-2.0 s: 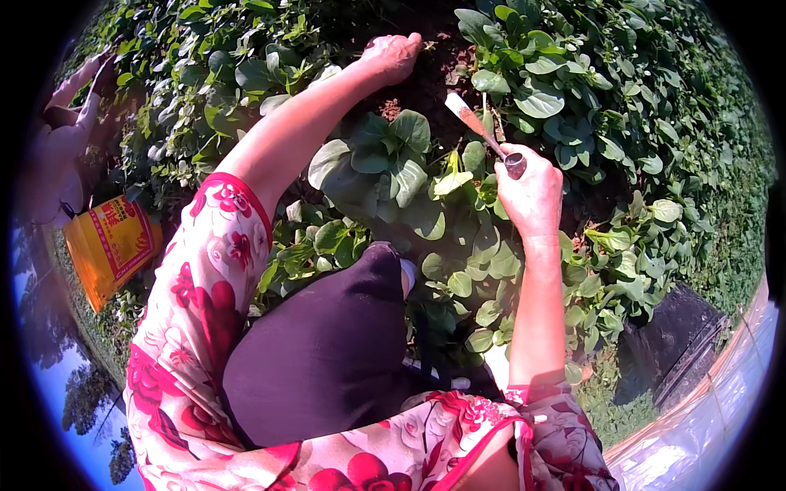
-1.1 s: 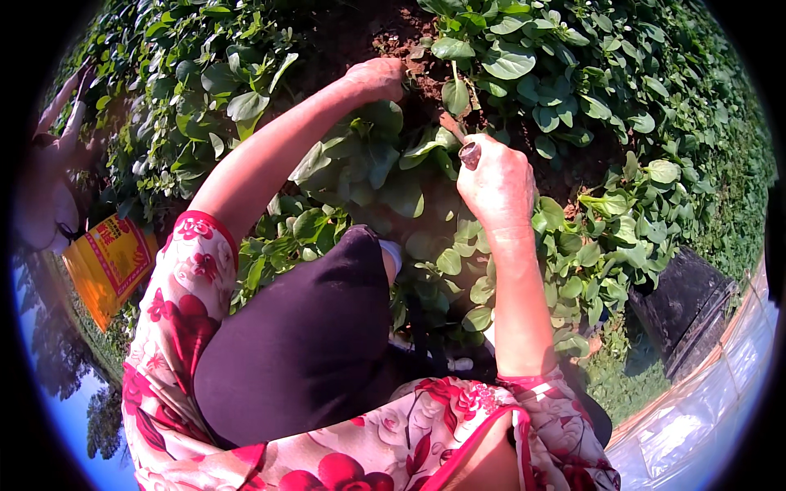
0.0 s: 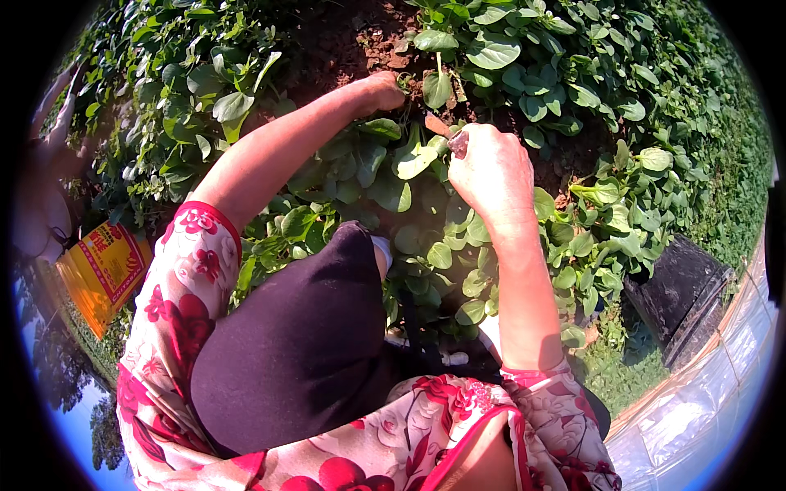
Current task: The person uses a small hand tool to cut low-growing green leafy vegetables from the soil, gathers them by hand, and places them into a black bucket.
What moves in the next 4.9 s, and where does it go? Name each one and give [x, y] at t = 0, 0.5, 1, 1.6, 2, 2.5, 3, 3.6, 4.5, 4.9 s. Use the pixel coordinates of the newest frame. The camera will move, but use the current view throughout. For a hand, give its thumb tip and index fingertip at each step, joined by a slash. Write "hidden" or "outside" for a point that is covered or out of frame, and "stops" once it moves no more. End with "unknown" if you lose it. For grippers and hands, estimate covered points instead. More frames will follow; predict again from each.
small metal weeding tool: [445, 131] [476, 130] [469, 188] [469, 170] [461, 149] [425, 152] [399, 135] [408, 143] [370, 174] [367, 171]
handful of small green plants: [400, 85] [400, 71] [438, 91] [432, 78] [413, 74] [346, 54] hidden hidden hidden hidden
left hand: [401, 102]/[401, 102] [406, 87]/[407, 88] [440, 108]/[431, 94] [430, 101]/[430, 101] [412, 81]/[418, 68] [348, 76]/[329, 61] [333, 105]/[339, 102] [344, 148]/[349, 116] [341, 126]/[327, 123] [315, 131]/[318, 122]
right hand: [463, 154]/[462, 151] [491, 149]/[495, 140] [483, 213]/[480, 202] [477, 182]/[474, 173] [471, 184]/[475, 182] [446, 172]/[442, 162] [426, 149]/[426, 137] [421, 156]/[420, 141] [385, 176]/[385, 171] [379, 179]/[372, 165]

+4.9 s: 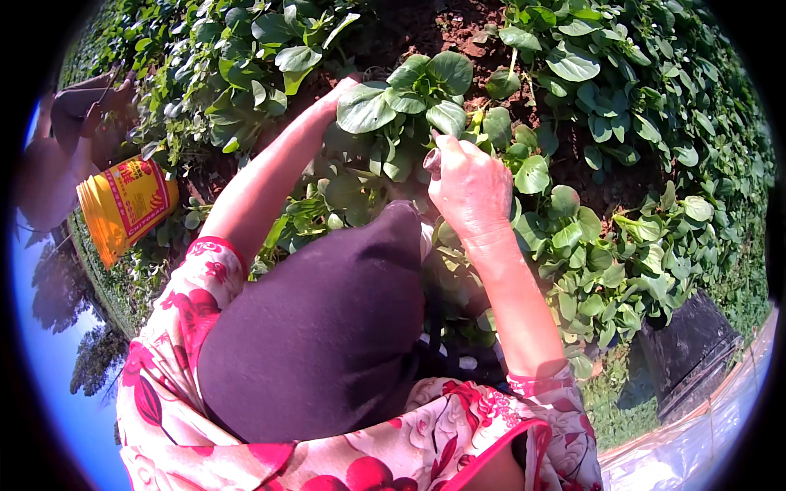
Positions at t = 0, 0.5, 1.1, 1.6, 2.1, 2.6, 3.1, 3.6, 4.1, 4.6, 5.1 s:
small metal weeding tool: [434, 152] [476, 157] [446, 158] [471, 148] [442, 155] [441, 168] [464, 146] [481, 132] [495, 151] [446, 178] [467, 169]
handful of small green plants: hidden hidden hidden hidden hidden [427, 84] [425, 75] [427, 110] hidden hidden hidden
left hand: [381, 103]/[385, 94] [397, 100]/[399, 96] [414, 108]/[415, 109] [413, 97]/[421, 97] [416, 125]/[415, 117] [425, 107]/[438, 84] [428, 105]/[427, 101] [414, 117]/[428, 104] [416, 105]/[433, 94] [427, 112]/[431, 98] [417, 116]/[421, 108]
right hand: [444, 164]/[440, 148] [483, 159]/[478, 159] [469, 169]/[464, 160] [482, 153]/[478, 150] [465, 172]/[463, 173] [456, 186]/[456, 176] [468, 159]/[469, 145] [493, 147]/[496, 138] [501, 181]/[502, 166] [459, 204]/[462, 201] [479, 195]/[479, 187]

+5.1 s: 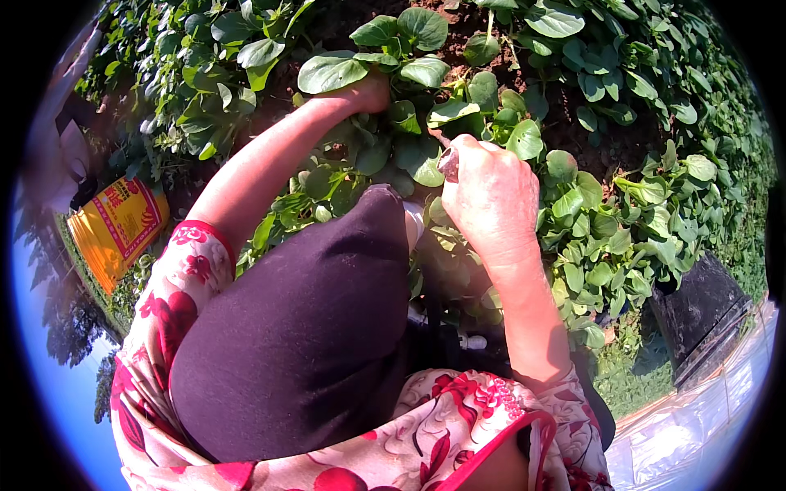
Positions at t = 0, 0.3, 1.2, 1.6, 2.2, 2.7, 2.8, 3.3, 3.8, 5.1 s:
small metal weeding tool: [443, 144] [432, 150] [438, 142] [434, 146] [421, 149] [434, 135] [424, 133] [436, 113] [414, 122] [412, 41]
handful of small green plants: hidden hidden hidden hidden hidden [311, 48] [294, 61] [300, 75] [303, 111] [284, 41]
left hand: [389, 97]/[392, 89] [389, 97]/[384, 90] [368, 89]/[373, 71] [378, 100]/[378, 88] [377, 95]/[384, 86] [324, 77]/[324, 63] [319, 78]/[323, 65] [323, 81]/[322, 79] [358, 104]/[366, 96] [345, 46]/[344, 38]
right hand: [460, 170]/[460, 162] [448, 163]/[450, 154] [450, 169]/[448, 149] [448, 172]/[445, 155] [432, 161]/[429, 141] [451, 165]/[444, 142] [446, 164]/[437, 140] [457, 142]/[447, 119] [443, 147]/[435, 126] [458, 89]/[462, 61]

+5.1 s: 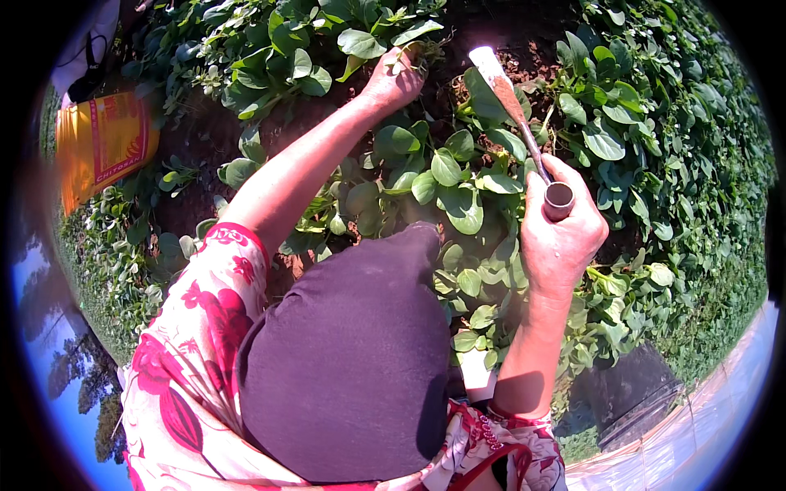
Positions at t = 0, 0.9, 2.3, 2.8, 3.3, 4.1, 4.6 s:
small metal weeding tool: [521, 123] [608, 401] [582, 434] [636, 347] [607, 263] [605, 238] [612, 226]
handful of small green plants: [419, 55] [632, 145] [679, 419] [679, 419] hidden hidden hidden
handful of small green plants: hidden hidden hidden [613, 210] [614, 173] [589, 198] [603, 182]
left hand: [423, 74]/[424, 66] [623, 137]/[619, 141] [581, 228]/[588, 223] [609, 205]/[617, 201] [609, 174]/[621, 169] [587, 190]/[596, 187] [604, 171]/[607, 166]
right hand: [536, 177]/[549, 159] [589, 440]/[602, 433] [564, 478]/[576, 472] [622, 382]/[628, 372] [594, 281]/[598, 276] [603, 245]/[600, 241] [610, 235]/[609, 231]

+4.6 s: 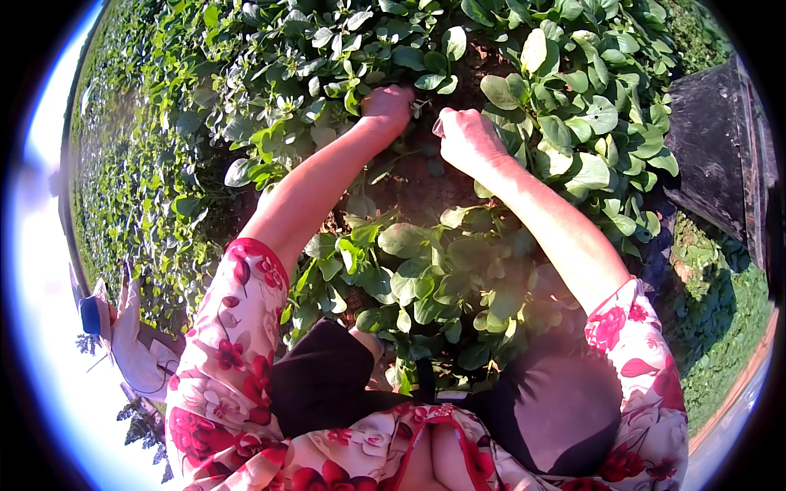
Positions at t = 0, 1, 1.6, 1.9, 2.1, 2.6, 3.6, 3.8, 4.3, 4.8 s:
small metal weeding tool: [438, 126] [460, 101] [454, 116] [434, 126] [418, 115] [429, 123] [417, 114] [398, 82] [404, 74] [402, 92]
handful of small green plants: [415, 107] hidden [372, 130] [386, 134] [395, 104] [375, 131] [357, 111] [372, 98] [351, 59] [342, 76]
left hand: [399, 107]/[399, 98] [430, 81]/[429, 69] [362, 124]/[373, 105] [381, 114]/[390, 98] [378, 105]/[381, 90] [361, 128]/[373, 102] [338, 103]/[354, 73] [355, 83]/[366, 56] [356, 79]/[355, 77] [337, 90]/[335, 89]
right hand: [448, 133]/[446, 130] [452, 106]/[454, 100] [461, 138]/[459, 128] [443, 141]/[441, 136] [422, 124]/[421, 119] [435, 132]/[433, 123] [418, 118]/[414, 109] [402, 93]/[400, 92] [416, 83]/[413, 80] [405, 99]/[402, 94]

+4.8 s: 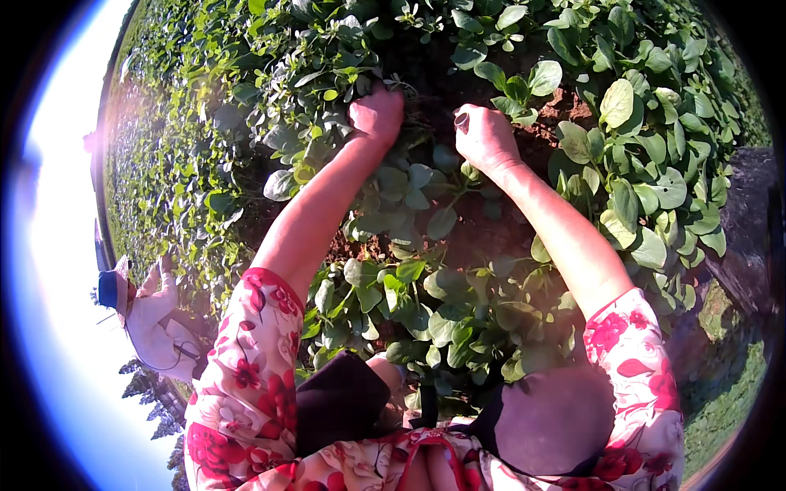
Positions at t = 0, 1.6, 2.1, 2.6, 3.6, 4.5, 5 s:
small metal weeding tool: [461, 118] [479, 72] [466, 83] [528, 97] [520, 103] [507, 58] [503, 84]
handful of small green plants: [395, 88] [414, 33] [399, 41] [451, 47] [463, 49] [424, 55] [460, 49]
left hand: [389, 103]/[387, 102] [409, 58]/[410, 51] [397, 66]/[398, 66] [455, 79]/[461, 73] [457, 66]/[455, 65] [411, 77]/[416, 72] [445, 64]/[449, 57]
right hand: [463, 127]/[461, 120] [474, 74]/[476, 77] [472, 89]/[467, 77] [534, 111]/[536, 104] [531, 122]/[528, 117] [524, 81]/[523, 77] [502, 86]/[506, 90]

